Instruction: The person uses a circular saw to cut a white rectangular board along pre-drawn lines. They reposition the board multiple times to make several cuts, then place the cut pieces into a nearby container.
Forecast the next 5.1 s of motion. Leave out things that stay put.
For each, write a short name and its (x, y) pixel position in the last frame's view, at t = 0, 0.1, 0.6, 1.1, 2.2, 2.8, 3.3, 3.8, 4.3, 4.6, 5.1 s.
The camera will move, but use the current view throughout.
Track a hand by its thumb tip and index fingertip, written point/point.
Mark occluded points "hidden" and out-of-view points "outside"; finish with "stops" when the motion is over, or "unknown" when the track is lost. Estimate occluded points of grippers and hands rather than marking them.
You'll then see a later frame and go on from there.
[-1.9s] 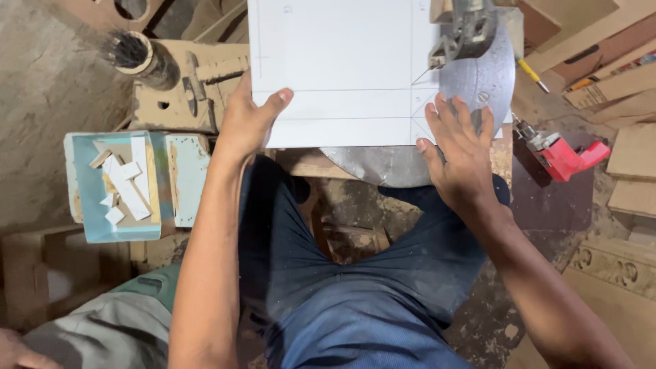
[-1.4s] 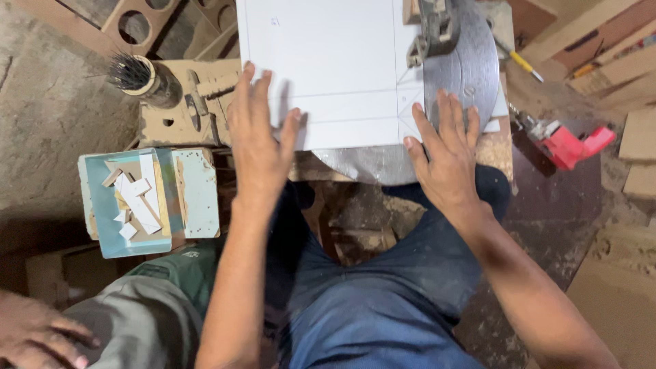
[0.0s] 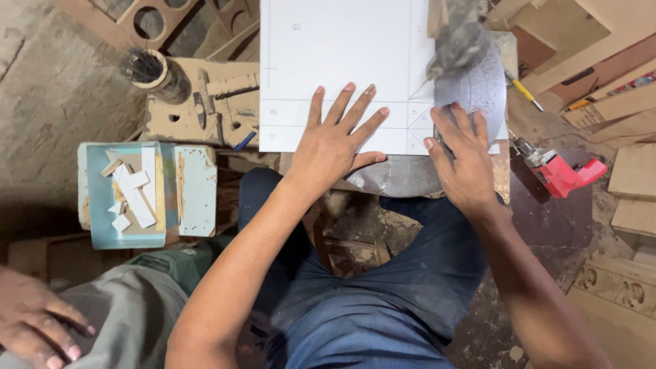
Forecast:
white rectangular board with drawn lines: (346, 70) (344, 71) (343, 72) (344, 70) (346, 60) (345, 55) stops
left hand: (383, 161)/(384, 110) (384, 160)/(385, 108) (384, 160)/(385, 107) (384, 158)/(386, 106) (384, 155)/(386, 101) (385, 153)/(385, 99) (385, 151)/(385, 97) (385, 151)/(386, 96) stops

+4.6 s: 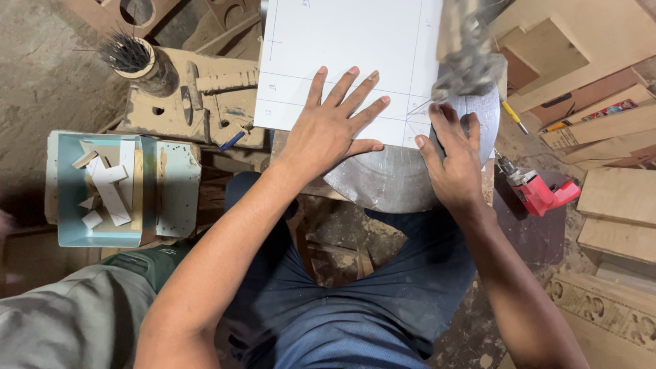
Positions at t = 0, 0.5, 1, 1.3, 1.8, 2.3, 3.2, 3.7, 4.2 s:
left hand: (382, 152)/(386, 98) (382, 150)/(387, 97) (382, 149)/(386, 93) (382, 147)/(386, 91) (381, 143)/(386, 89) (381, 142)/(387, 90) (383, 137)/(387, 81) stops
right hand: (419, 141)/(430, 111) (419, 139)/(429, 110) (419, 135)/(430, 110) (419, 133)/(431, 105) (417, 131)/(426, 103) (420, 132)/(430, 110) (421, 124)/(431, 99) stops

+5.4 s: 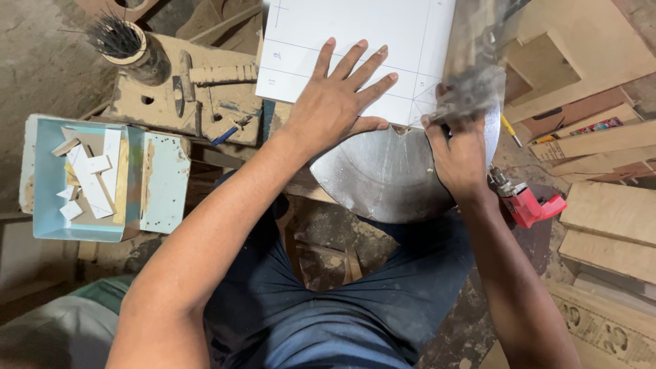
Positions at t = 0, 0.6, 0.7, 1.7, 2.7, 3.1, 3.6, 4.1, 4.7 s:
white rectangular board with drawn lines: (351, 41) (350, 74) (356, 74) (373, 58) (373, 58) (373, 58) (373, 58) (337, 61) (338, 113)
narrow white board strip: hidden (475, 117) (475, 117) (475, 117) (475, 117) (475, 117) (475, 117) (551, 97) (487, 183)
dark-framed eyeglasses: hidden hidden hidden (497, 190) outside hidden hidden hidden hidden
left hand: (387, 131)/(394, 76) (367, 186)/(377, 129) (367, 189)/(376, 130) (366, 187)/(372, 140) outside outside outside/(359, 352) (250, 92)/(227, 55) (291, 172)/(285, 151)
right hand: (429, 123)/(435, 103) (500, 133)/(507, 114) (467, 139)/(471, 118) (510, 216)/(511, 207) outside/(611, 342) outside/(542, 327) (503, 252)/(531, 211) (540, 175)/(562, 146) (474, 179)/(480, 165)

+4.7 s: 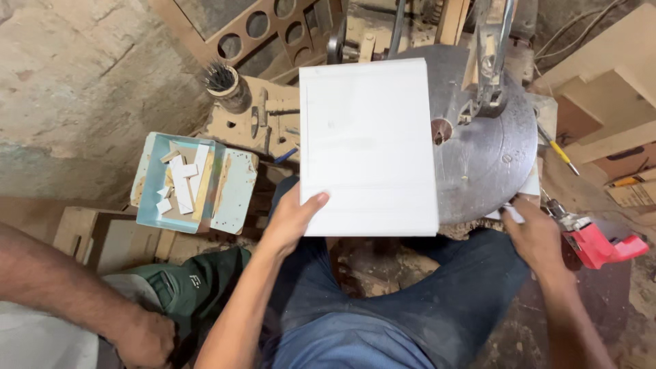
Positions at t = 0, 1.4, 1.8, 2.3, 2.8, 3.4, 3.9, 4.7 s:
white rectangular board with drawn lines: (367, 148) (349, 192) (347, 188) (347, 188) (346, 187) (345, 188) (346, 185) (345, 182)
left hand: (327, 194)/(324, 179) (287, 191)/(282, 171) (286, 187)/(283, 166) (286, 188)/(284, 169) (344, 260)/(353, 209) (339, 240)/(382, 216) (340, 236)/(382, 215) (341, 234)/(382, 213)
right hand: (506, 213)/(512, 200) (432, 174)/(442, 150) (432, 173)/(438, 149) stops

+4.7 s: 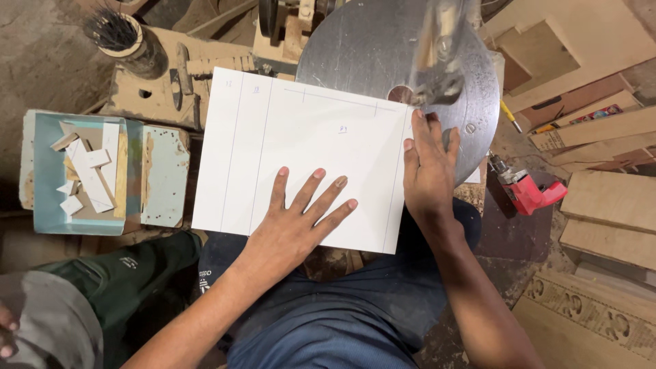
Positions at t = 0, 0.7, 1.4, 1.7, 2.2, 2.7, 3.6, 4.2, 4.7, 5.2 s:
white rectangular board with drawn lines: (305, 161) (305, 160) (306, 156) (306, 154) (306, 152) (306, 150) (308, 147) (308, 142) (309, 140) (310, 136)
left hand: (304, 224)/(352, 201) (304, 221)/(353, 199) (305, 217)/(354, 194) (306, 215)/(354, 192) (306, 211)/(356, 190) (311, 212)/(356, 188) (312, 207)/(356, 186) (312, 203)/(355, 183) (312, 200)/(356, 179) (313, 197)/(357, 178)
right hand: (408, 145)/(416, 115) (409, 142)/(415, 113) (409, 135)/(416, 106) (409, 133)/(415, 104) (412, 132)/(418, 104) (412, 127)/(417, 101) (413, 125)/(418, 97) (414, 120)/(420, 90) stops

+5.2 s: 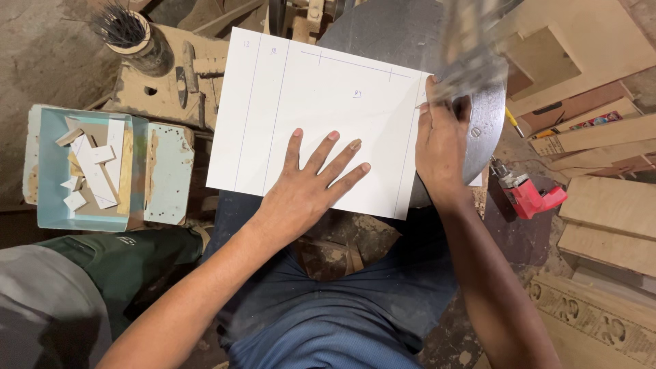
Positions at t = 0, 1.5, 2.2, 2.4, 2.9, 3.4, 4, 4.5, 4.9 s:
white rectangular board with drawn lines: (321, 124) (318, 117) (317, 111) (315, 108) (314, 106) (314, 107) (315, 103) stops
left hand: (321, 184)/(366, 166) (353, 211)/(365, 159) (353, 208)/(365, 157) (352, 208)/(366, 155) (351, 207)/(366, 152) (354, 203)/(366, 148) (355, 200)/(368, 144) stops
right hand: (426, 110)/(430, 82) (420, 100)/(426, 72) (421, 101)/(426, 73) (425, 93)/(430, 69) (419, 118)/(421, 91) (415, 129)/(420, 101) (415, 126)/(418, 100) (415, 124)/(416, 103) (415, 124)/(420, 93)

